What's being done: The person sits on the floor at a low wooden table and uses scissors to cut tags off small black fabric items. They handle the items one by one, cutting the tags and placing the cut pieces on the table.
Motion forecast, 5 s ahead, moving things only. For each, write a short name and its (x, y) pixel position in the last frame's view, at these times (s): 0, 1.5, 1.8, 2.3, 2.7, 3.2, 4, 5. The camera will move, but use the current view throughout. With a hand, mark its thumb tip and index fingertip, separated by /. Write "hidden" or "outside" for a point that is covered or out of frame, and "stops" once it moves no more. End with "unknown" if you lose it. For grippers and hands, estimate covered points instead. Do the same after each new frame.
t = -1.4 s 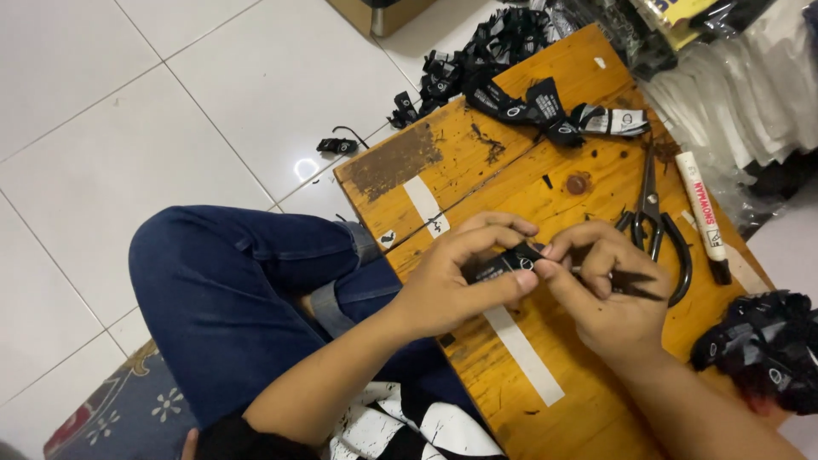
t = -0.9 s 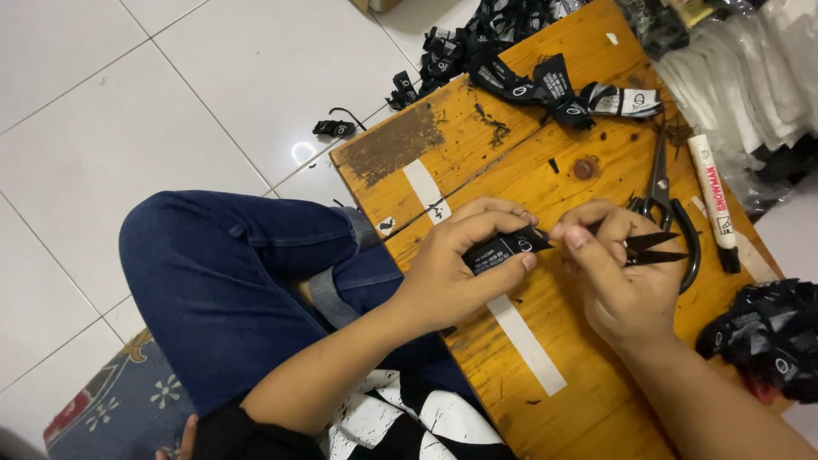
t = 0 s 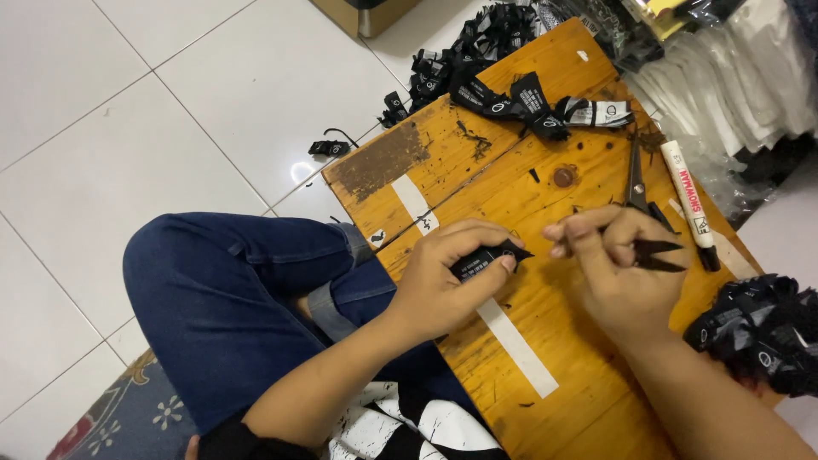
small black thread snips: (642, 254) (637, 240) (596, 256) (613, 239) (599, 244) (590, 244) (541, 241) (527, 257)
left hand: (511, 258)/(522, 250) (512, 275)/(495, 193) (502, 267)/(487, 188) (504, 257)/(499, 218) (505, 258)/(500, 217) (513, 270)/(501, 203) (499, 250)/(497, 241) (502, 261)/(506, 249)
right hand: (578, 228)/(603, 271) (569, 216)/(622, 262) (511, 259)/(586, 288) (536, 228)/(606, 259) (521, 246)/(592, 267) (515, 253)/(588, 266) (566, 221)/(517, 260) (539, 213)/(551, 281)

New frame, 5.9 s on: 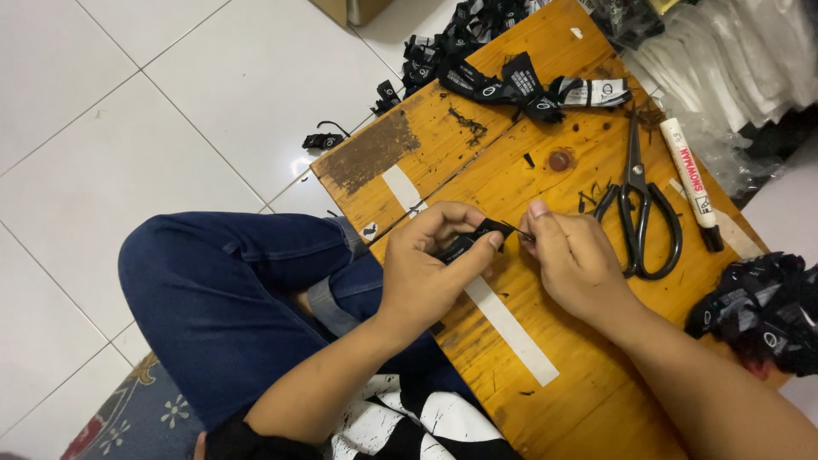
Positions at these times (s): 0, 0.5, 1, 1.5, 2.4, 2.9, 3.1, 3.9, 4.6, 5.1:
bundle of black fabric labels: (470, 239) (471, 240) (472, 239) (472, 240) (492, 232) (491, 234) (494, 238) (506, 247) (507, 247) (505, 236)
small black thread snips: (525, 235) (525, 236) (527, 234) (533, 224) (583, 247) (582, 243) (582, 244) (590, 210) (629, 189) (598, 205)
left hand: (491, 234)/(483, 222) (494, 236)/(485, 224) (495, 236)/(486, 225) (489, 234)/(481, 222) (492, 249)/(481, 188) (498, 250)/(495, 202) (502, 248)/(501, 213) (511, 260)/(505, 214) (510, 262)/(486, 193) (507, 257)/(489, 193)
right hand: (540, 201)/(532, 265) (538, 199)/(533, 265) (540, 201)/(539, 267) (555, 192)/(534, 258) (512, 235)/(524, 221) (514, 227)/(522, 223) (519, 226)/(524, 223) (525, 201)/(527, 192) (598, 161)/(576, 178) (534, 199)/(539, 196)

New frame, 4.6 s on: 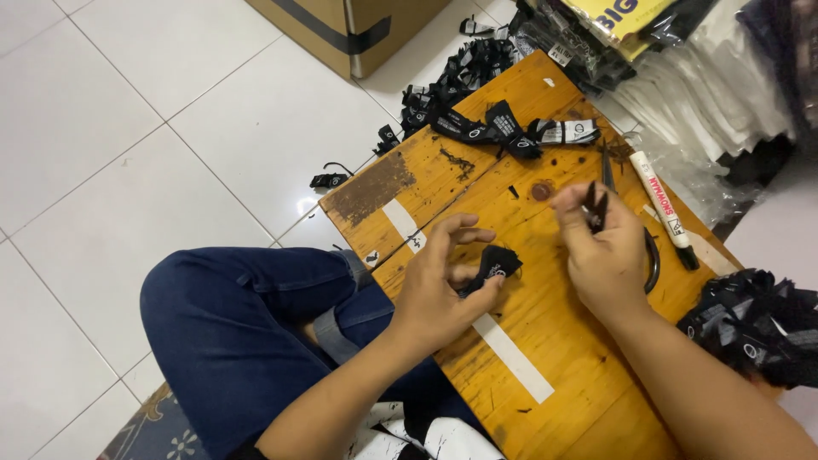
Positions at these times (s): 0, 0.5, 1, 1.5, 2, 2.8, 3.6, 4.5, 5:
bundle of black fabric labels: (493, 268) (491, 259) (502, 252) (494, 264) (486, 257) (491, 264) (489, 249) (480, 264) (486, 259)
small black thread snips: (596, 215) (571, 229) (581, 231) (607, 238) (570, 243) (548, 231) (515, 240) (545, 251) (553, 247)
left hand: (496, 282)/(473, 221) (494, 278)/(475, 221) (513, 258)/(510, 256) (504, 264)/(489, 271) (499, 266)/(490, 254) (503, 264)/(495, 252) (494, 252)/(485, 239) (495, 263)/(486, 256) (500, 259)/(486, 250)
right hand: (567, 191)/(551, 207) (515, 225)/(520, 223) (542, 227)/(534, 235) (584, 217)/(573, 224) (542, 218)/(542, 230) (527, 223)/(534, 228) (508, 251)/(506, 202) (531, 246)/(521, 222) (520, 236)/(521, 237)

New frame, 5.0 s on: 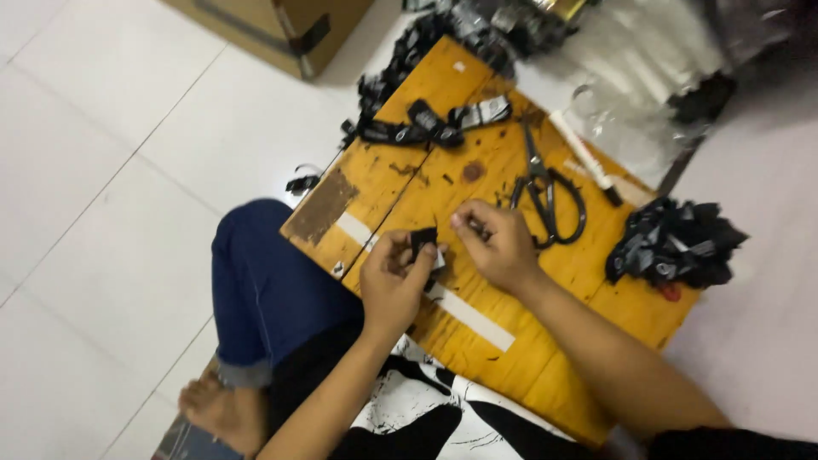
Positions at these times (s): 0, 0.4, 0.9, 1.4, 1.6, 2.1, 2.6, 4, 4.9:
bundle of black fabric labels: (426, 250) (433, 257) (430, 257) (426, 261) (426, 263) (423, 260) (436, 267) (406, 262) (406, 262)
small black thread snips: (478, 229) (478, 234) (482, 240) (477, 244) (477, 246) (479, 258) (487, 242) (449, 250) (447, 251)
left hand: (436, 248)/(425, 243) (434, 260)/(427, 257) (432, 261)/(425, 254) (417, 252)/(426, 246) (413, 251)/(425, 251) (408, 251)/(418, 241) (429, 263)/(433, 252) (419, 257)/(428, 256) (420, 256)/(430, 260)
right hand: (450, 225)/(450, 226) (446, 234)/(439, 225) (438, 253)/(446, 247) (438, 245)/(433, 224) (437, 246)/(432, 231) (433, 247)/(432, 248) (448, 249)/(450, 243) (451, 230)/(455, 264) (448, 231)/(463, 269)

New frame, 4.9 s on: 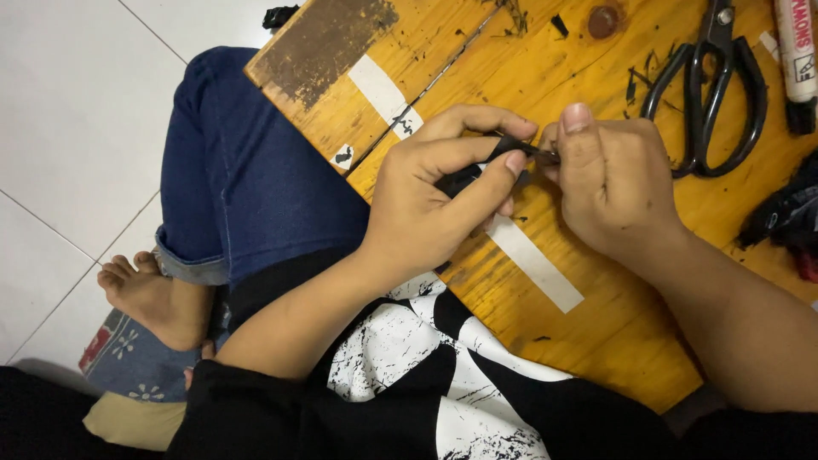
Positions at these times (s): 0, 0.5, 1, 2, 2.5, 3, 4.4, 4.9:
bundle of black fabric labels: (483, 166) (484, 167) (485, 169) (494, 173) (496, 175) (499, 176) (490, 167) (492, 167)
left hand: (517, 159)/(530, 170) (518, 162)/(532, 169) (519, 161)/(537, 170) (530, 168)/(545, 171) (534, 170)/(548, 177) (536, 171)/(539, 201) (524, 166)/(540, 160) (528, 165)/(540, 158)
right hand: (572, 116)/(558, 187) (569, 112)/(545, 171) (568, 113)/(568, 191) (567, 116)/(568, 192) (569, 119)/(570, 194) (567, 113)/(566, 192) (572, 108)/(574, 197) (569, 111)/(567, 195)

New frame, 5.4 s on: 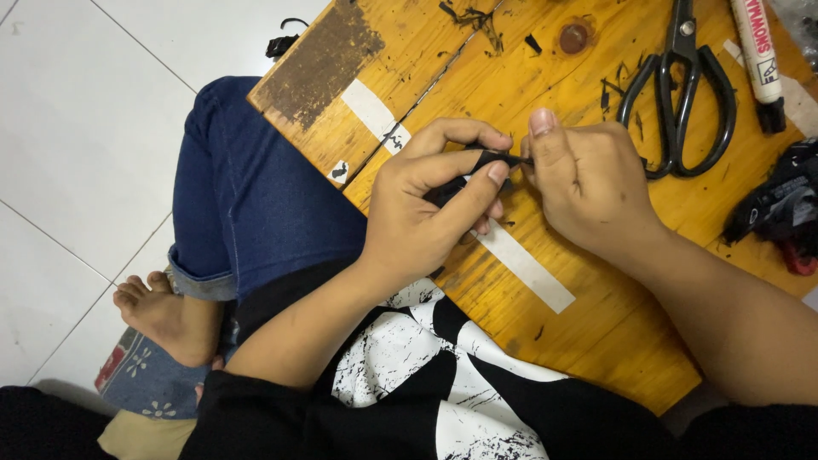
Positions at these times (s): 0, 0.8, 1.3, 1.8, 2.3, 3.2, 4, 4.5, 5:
bundle of black fabric labels: (470, 175) (471, 177) (485, 180) (474, 189) (473, 195) (467, 203) (477, 178) stops
small black thread snips: (525, 162) (524, 160) (593, 169) (563, 240) (593, 165) (586, 193) (594, 184) (591, 193) (588, 210)
left hand: (502, 172)/(514, 170) (501, 174)/(515, 172) (479, 168)/(513, 175) (476, 170)/(506, 158) (464, 171)/(508, 155) (458, 156)/(508, 162) (493, 187)/(422, 65) (495, 185)/(455, 79) (491, 185)/(473, 117)
right hand: (537, 121)/(557, 199) (535, 120)/(555, 198) (514, 182)/(516, 144) (476, 226)/(483, 214) (515, 159)/(512, 148) (511, 203)/(504, 190) (503, 176)/(514, 144) (500, 171)/(512, 162) (505, 178)/(516, 172)

